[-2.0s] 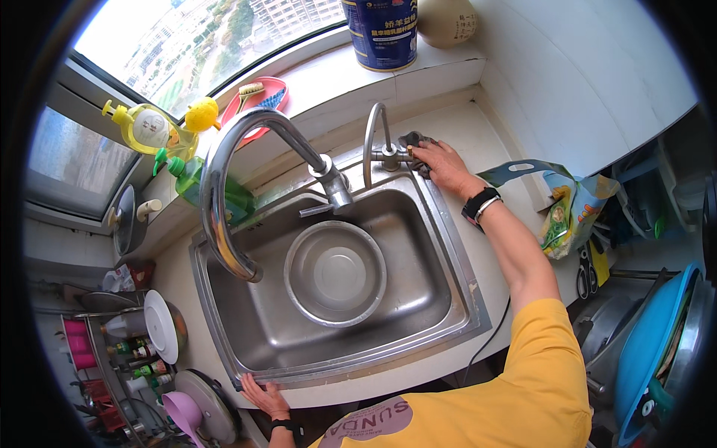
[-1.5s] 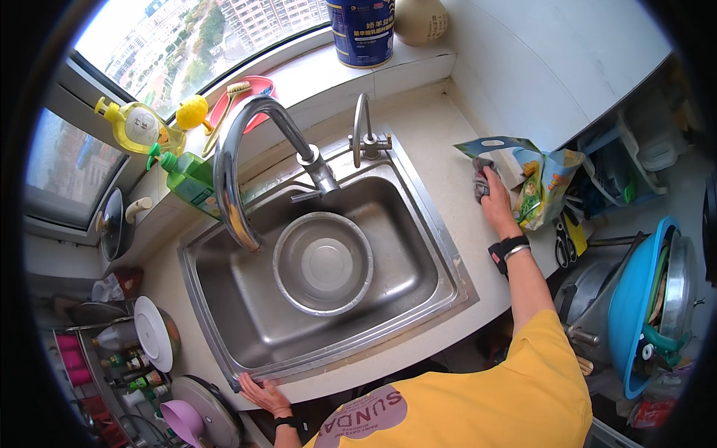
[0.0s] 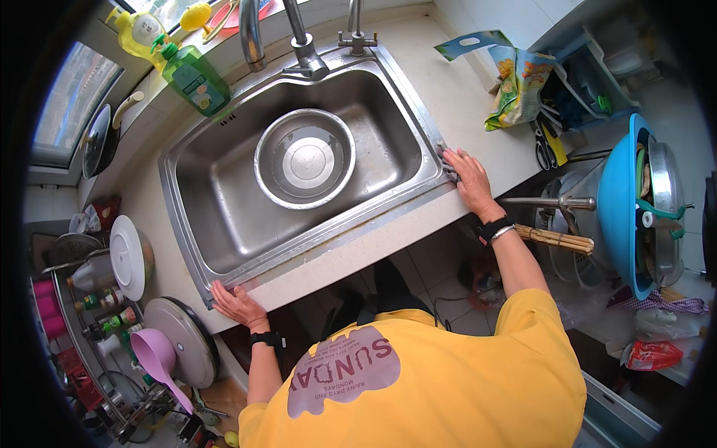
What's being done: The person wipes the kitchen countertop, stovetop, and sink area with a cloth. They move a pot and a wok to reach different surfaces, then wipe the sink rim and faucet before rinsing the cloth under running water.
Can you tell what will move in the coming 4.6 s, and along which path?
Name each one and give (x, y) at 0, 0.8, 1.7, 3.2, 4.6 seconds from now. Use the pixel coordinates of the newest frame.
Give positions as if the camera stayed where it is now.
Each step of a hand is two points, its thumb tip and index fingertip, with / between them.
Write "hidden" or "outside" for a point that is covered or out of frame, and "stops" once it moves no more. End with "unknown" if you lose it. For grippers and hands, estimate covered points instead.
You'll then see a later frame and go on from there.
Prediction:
grey cleaning cloth: (446, 162) (259, 252) (226, 276) (332, 223) (423, 119)
right hand: (463, 179)/(446, 154) (282, 253)/(271, 251) (240, 284)/(232, 281) (345, 225)/(331, 223) (427, 111)/(418, 106)

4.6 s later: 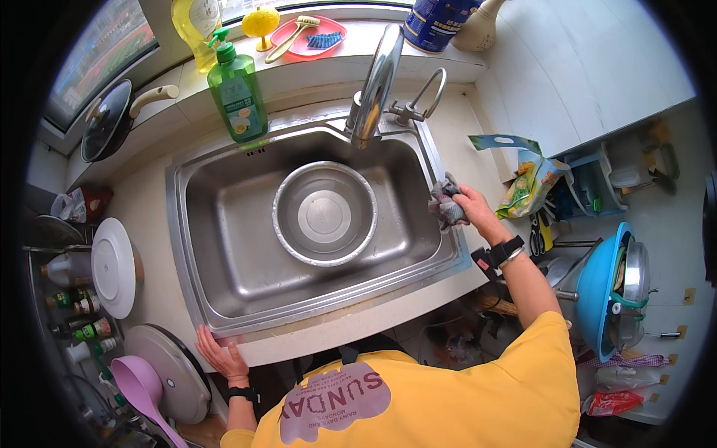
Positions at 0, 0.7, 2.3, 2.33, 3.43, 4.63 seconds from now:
grey cleaning cloth: (447, 203) (404, 105) (388, 119) (385, 121) hidden (175, 168)
left hand: (231, 342)/(204, 326) (229, 344)/(201, 334) (230, 343)/(205, 332) (230, 343)/(205, 332) (233, 338)/(206, 327) (178, 171)/(155, 169)
right hand: (453, 197)/(444, 189) (416, 115)/(403, 100) (386, 133)/(392, 120) (385, 134)/(391, 120) (346, 169)/(343, 154) (252, 115)/(287, 82)

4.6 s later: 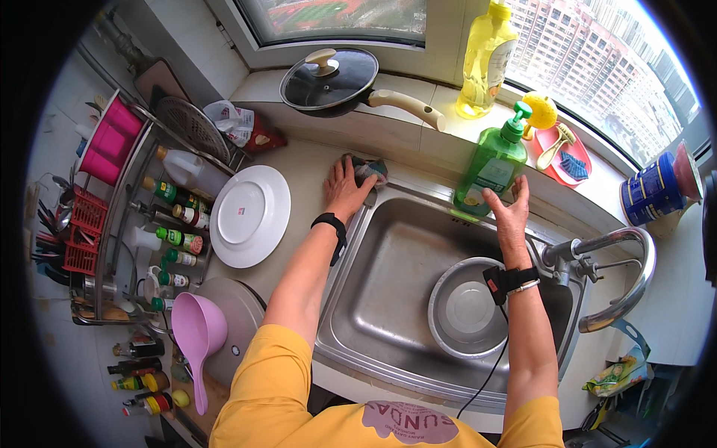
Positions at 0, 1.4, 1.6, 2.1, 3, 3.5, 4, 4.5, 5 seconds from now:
grey cleaning cloth: (369, 171) (384, 165) (406, 170) (513, 212) (440, 201) (493, 196) (552, 235) (517, 235) (509, 237)
green pump soap bottle: (493, 168) (490, 334) (495, 352) (520, 382) (541, 379) (573, 397) (589, 402) (592, 393) (580, 368)
left hand: (372, 178)/(346, 155) (382, 176)/(377, 160) (404, 183)/(402, 169) (506, 223)/(509, 208) (439, 223)/(442, 211) (486, 212)/(490, 199) (544, 232)/(542, 235) (516, 238)/(532, 234) (492, 239)/(497, 233)
right hand: (483, 191)/(520, 177) (468, 362)/(494, 321) (474, 376)/(500, 340) (496, 406)/(525, 372) (510, 403)/(539, 372) (548, 412)/(578, 392) (568, 414)/(582, 405) (570, 405)/(584, 393) (549, 384)/(578, 362)

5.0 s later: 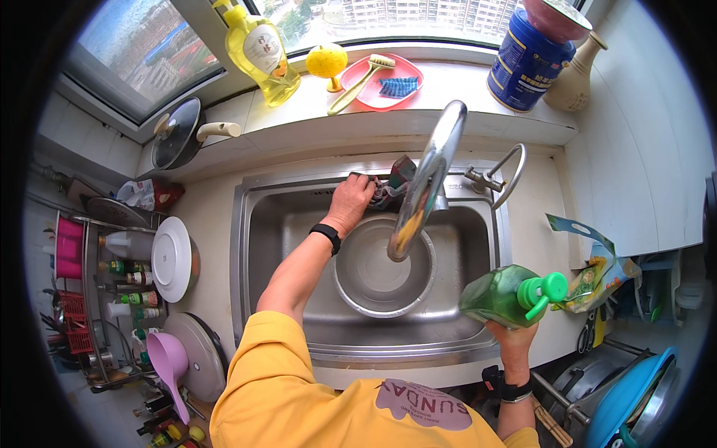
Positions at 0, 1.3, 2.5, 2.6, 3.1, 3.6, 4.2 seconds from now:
grey cleaning cloth: (391, 185) (303, 263) (447, 157) (447, 157) (418, 155) (411, 165) (511, 169)
green pump soap bottle: (504, 296) (312, 135) stops
left hand: (366, 194)/(368, 187) (287, 263)/(292, 248) (305, 341)/(301, 334) (305, 341)/(302, 335) (311, 341)/(307, 338) (311, 343)/(307, 339) (315, 336)/(310, 336)
right hand: (481, 321)/(514, 286) (336, 167)/(364, 131) (468, 132)/(453, 129) (458, 141)/(438, 141) (455, 152)/(433, 150) (438, 179)/(419, 180) (521, 174)/(509, 171)

